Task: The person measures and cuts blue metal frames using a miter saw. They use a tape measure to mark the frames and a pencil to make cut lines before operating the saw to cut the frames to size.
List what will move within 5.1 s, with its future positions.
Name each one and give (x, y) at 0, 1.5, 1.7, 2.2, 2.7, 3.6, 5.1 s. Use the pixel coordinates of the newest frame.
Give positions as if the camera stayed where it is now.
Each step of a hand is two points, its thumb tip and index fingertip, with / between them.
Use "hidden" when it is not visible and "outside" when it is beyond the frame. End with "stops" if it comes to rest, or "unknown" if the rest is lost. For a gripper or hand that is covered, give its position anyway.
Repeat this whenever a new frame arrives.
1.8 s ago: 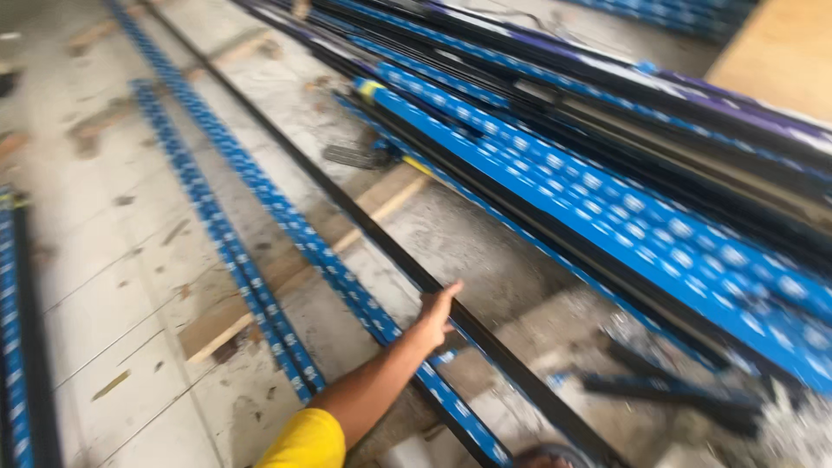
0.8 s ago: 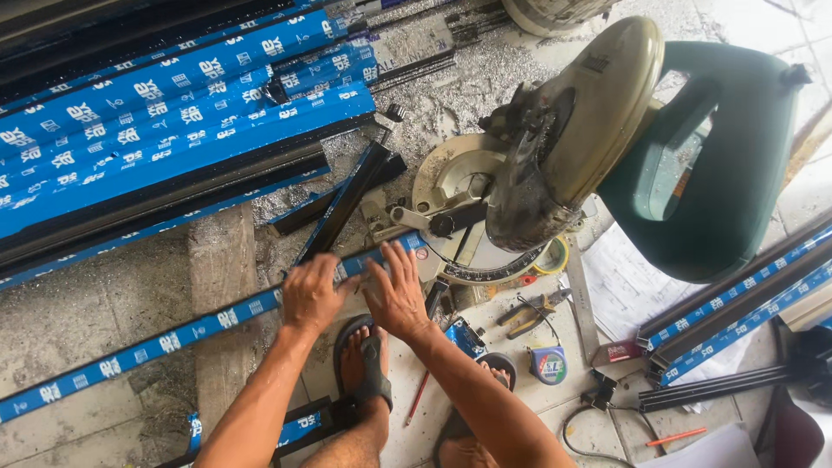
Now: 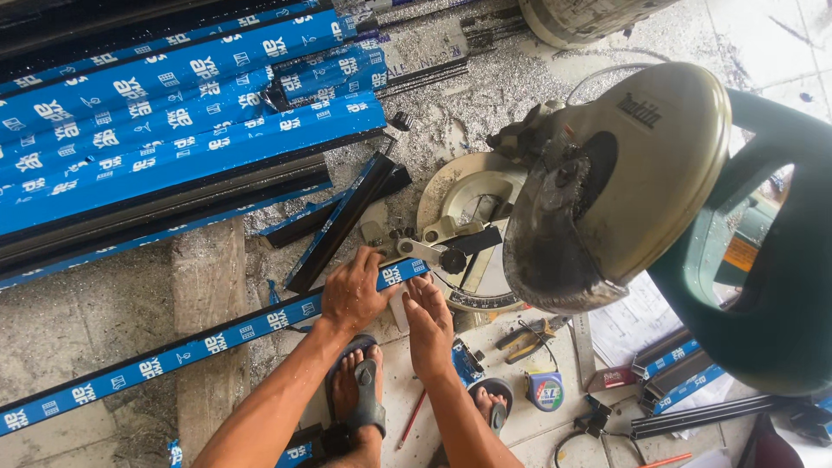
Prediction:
long black metal frame with blue film: (214, 342) (201, 346) (200, 350) (188, 360) (188, 361) (190, 367) (238, 350)
miter saw with teal handle: (637, 208) (637, 208) (637, 208) (637, 208) (637, 208) (637, 208) (570, 258)
right hand: (408, 308)/(415, 283) (431, 297)/(472, 275) (438, 307)/(449, 258) (449, 277)/(457, 251) (443, 275)/(467, 264) (442, 282)/(464, 270) (563, 382)/(657, 357)

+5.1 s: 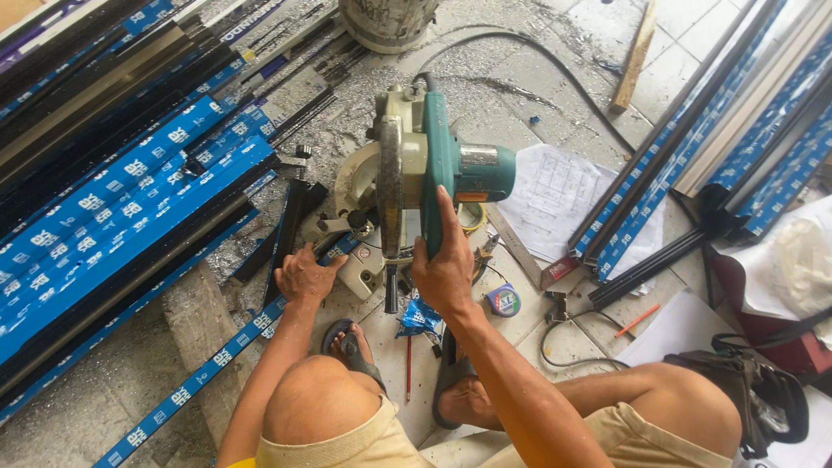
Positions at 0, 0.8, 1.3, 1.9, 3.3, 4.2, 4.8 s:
long black metal frame with blue film: (227, 354) (244, 339) (218, 360) (216, 361) (206, 370) (210, 368) (195, 380)
right hand: (424, 245)/(445, 190) (425, 247)/(446, 196) (425, 249)/(446, 198) (423, 249)/(446, 199) (424, 259)/(444, 219) (421, 267)/(439, 233) (417, 271)/(436, 242)

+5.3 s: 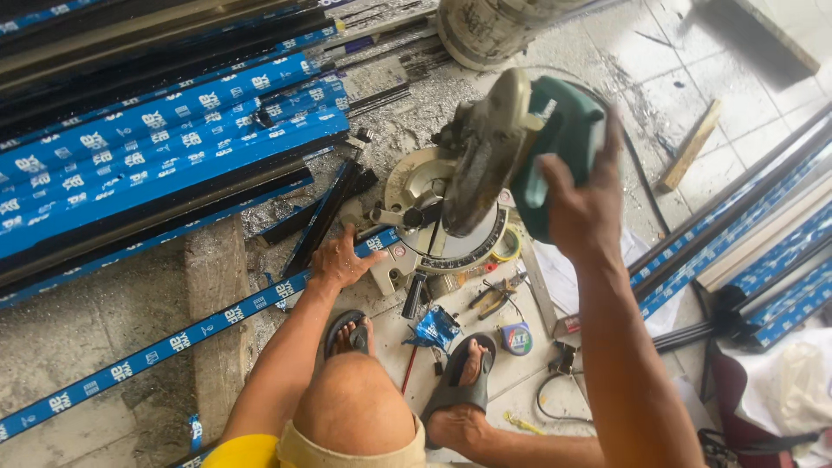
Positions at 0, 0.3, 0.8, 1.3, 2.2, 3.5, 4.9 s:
long black metal frame with blue film: (205, 328) (204, 323) (213, 321) (253, 305) (210, 326) (192, 339) (362, 250)
miter saw with teal handle: (507, 156) (508, 141) (508, 141) (508, 141) (491, 174) (463, 198) (539, 142)
right hand: (526, 160)/(607, 107) (507, 219)/(509, 212) (481, 264)/(475, 246) outside (517, 217)/(565, 149) (460, 287)/(495, 269) (383, 273)/(387, 279)

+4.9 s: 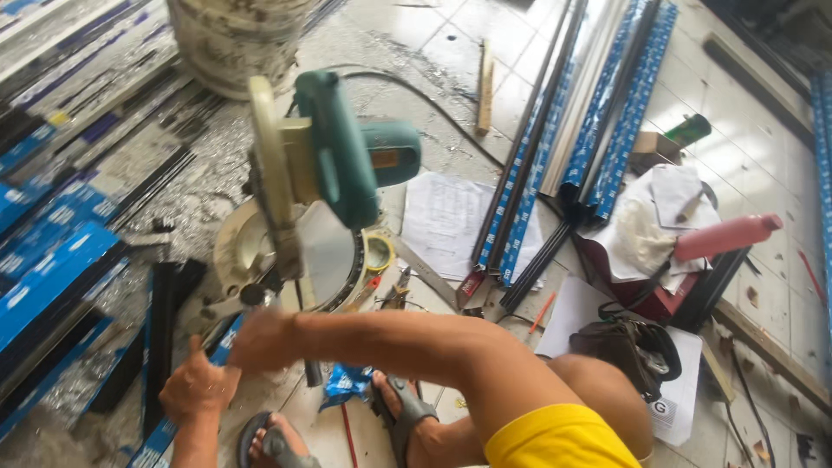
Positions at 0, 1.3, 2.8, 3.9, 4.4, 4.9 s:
long black metal frame with blue film: (214, 358) outside (212, 417) (300, 293) (313, 269) (305, 288)
left hand: (240, 348)/(196, 346) (251, 427)/(224, 424) outside unknown
right hand: (251, 368)/(258, 371) (258, 410)/(248, 380) (320, 281)/(305, 266) (318, 302)/(305, 281) (349, 246)/(338, 230) (393, 211)/(392, 196)

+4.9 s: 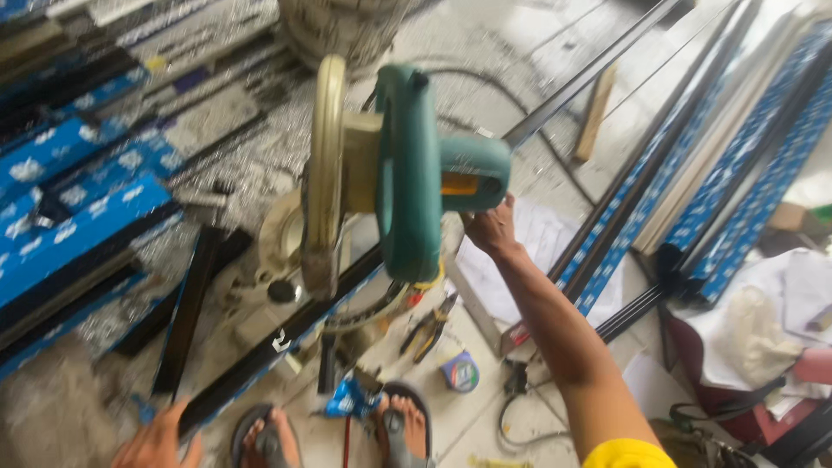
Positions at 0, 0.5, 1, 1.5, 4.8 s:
long black metal frame with blue film: (351, 279) (282, 340) (249, 365) (416, 220) (416, 220)
tape measure: (459, 372) (452, 369) (442, 373) (322, 423) (448, 263)
left hand: (197, 448)/(185, 404) (218, 422)/(216, 382) (241, 398)/(208, 383) outside/(338, 386) unknown
right hand: (466, 220)/(470, 203) (448, 365)/(450, 341) (439, 381)/(453, 355) (340, 428)/(343, 404) (501, 213)/(493, 210)

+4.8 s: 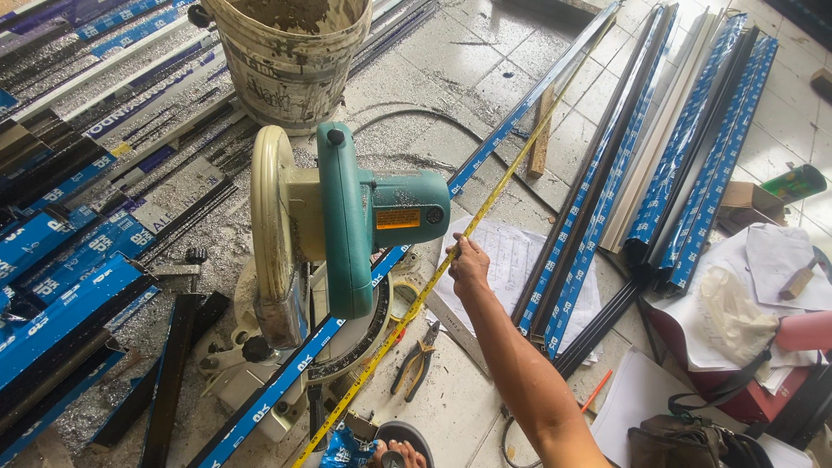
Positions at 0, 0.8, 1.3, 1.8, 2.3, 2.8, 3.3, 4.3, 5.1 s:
long black metal frame with blue film: (383, 266) (383, 266) (238, 441) outside outside outside outside outside outside
tape measure: (422, 299) (419, 299) outside outside stops
red pencil: outside outside outside outside outside (260, 399) (250, 405) stops
right hand: (466, 243)/(458, 241) (463, 242)/(456, 239) (401, 338)/(394, 336) outside outside (275, 408)/(279, 431) (271, 423)/(261, 421) stops

